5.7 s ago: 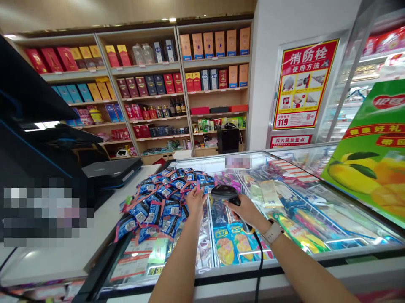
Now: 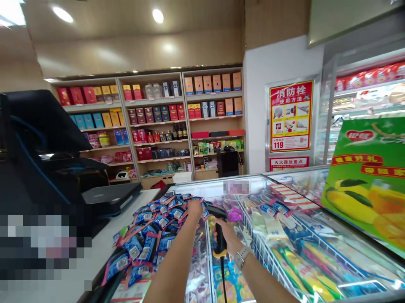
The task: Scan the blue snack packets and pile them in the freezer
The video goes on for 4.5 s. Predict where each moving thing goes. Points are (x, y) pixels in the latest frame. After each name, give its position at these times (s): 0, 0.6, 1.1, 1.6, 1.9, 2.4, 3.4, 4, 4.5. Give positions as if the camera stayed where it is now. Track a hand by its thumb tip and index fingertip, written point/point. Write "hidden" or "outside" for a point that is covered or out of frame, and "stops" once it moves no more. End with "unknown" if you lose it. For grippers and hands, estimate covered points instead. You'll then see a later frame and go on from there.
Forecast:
black barcode scanner: (219, 228) (233, 226) (229, 221) (276, 213) (294, 217) (277, 209) (230, 222) (224, 217) (236, 217)
blue snack packet: (203, 209) (206, 214) (207, 213) (255, 209) (276, 202) hidden hidden hidden hidden
blue snack packet: hidden hidden hidden hidden hidden hidden (211, 202) (205, 211) (235, 206)
left hand: (202, 207)/(202, 205) (208, 211)/(205, 212) (207, 212)/(206, 213) (259, 212)/(258, 208) (273, 206)/(271, 203) (239, 197)/(239, 194) (213, 205)/(209, 201) (205, 210)/(205, 210) unknown
right hand: (213, 217)/(216, 222) (224, 222)/(228, 226) (224, 227)/(229, 231) (277, 204)/(278, 208) (292, 205)/(290, 209) (272, 199)/(271, 202) (223, 211)/(225, 217) (221, 225)/(227, 229) (230, 212)/(233, 217)

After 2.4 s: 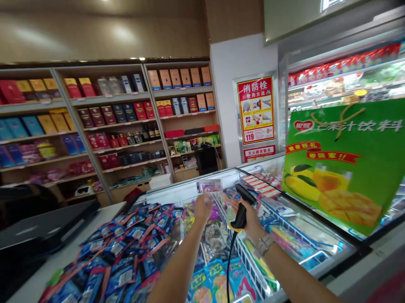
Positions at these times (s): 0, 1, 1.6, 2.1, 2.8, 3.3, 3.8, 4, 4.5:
black barcode scanner: (242, 208) (197, 232) (189, 230) (202, 227) (259, 211) (201, 222) (186, 239) (188, 238) (189, 224)
blue snack packet: hidden (181, 211) (173, 224) (206, 211) (246, 195) hidden hidden hidden hidden
left hand: (209, 201)/(210, 197) (183, 215)/(179, 210) (172, 224)/(173, 223) unknown
right hand: (237, 199)/(238, 201) (190, 222)/(193, 228) (187, 240)/(192, 243) (195, 223)/(199, 228) (257, 202)/(255, 204) (196, 211)/(196, 214) (181, 225)/(184, 232) (182, 224)/(185, 232) (186, 233)/(191, 239)

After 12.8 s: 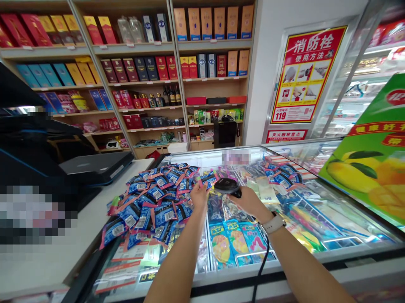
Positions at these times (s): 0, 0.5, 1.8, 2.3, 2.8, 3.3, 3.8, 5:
black barcode scanner: (230, 189) (266, 186) (216, 188) (196, 196) (215, 191) (236, 186) (233, 188) (289, 186)
blue snack packet: (208, 182) (244, 180) hidden hidden hidden hidden hidden hidden
blue snack packet: hidden hidden hidden (187, 183) (198, 182) (208, 177) (209, 178) (272, 170)
left hand: (208, 180)/(207, 184) (243, 183)/(239, 180) (183, 184)/(189, 177) (182, 189)/(186, 179) (202, 180)/(198, 177) (208, 177)/(205, 184) (208, 179)/(206, 186) (263, 175)/(263, 167)
right hand: (228, 197)/(234, 201) (264, 174)/(262, 177) (213, 181)/(213, 181) (193, 188)/(194, 192) unknown

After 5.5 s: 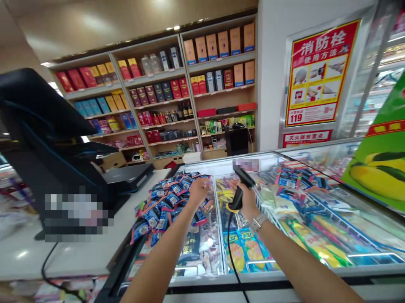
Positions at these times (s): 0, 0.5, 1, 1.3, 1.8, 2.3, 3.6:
black barcode scanner: (240, 188) (189, 199) (207, 193) (234, 197) (248, 198) (239, 197) (298, 184)
blue snack packet: hidden (176, 190) (193, 184) (218, 187) (220, 189) (219, 190) hidden
left hand: (207, 186)/(210, 182) (173, 188)/(172, 184) (195, 183)/(190, 181) (222, 184)/(216, 188) (219, 187)/(215, 190) (215, 186)/(214, 193) (263, 179)/(265, 176)
right hand: (237, 182)/(238, 182) (186, 190)/(187, 195) (202, 187)/(204, 186) (227, 189)/(229, 189) (238, 193)/(241, 197) (238, 206)/(242, 209) (295, 178)/(296, 180)

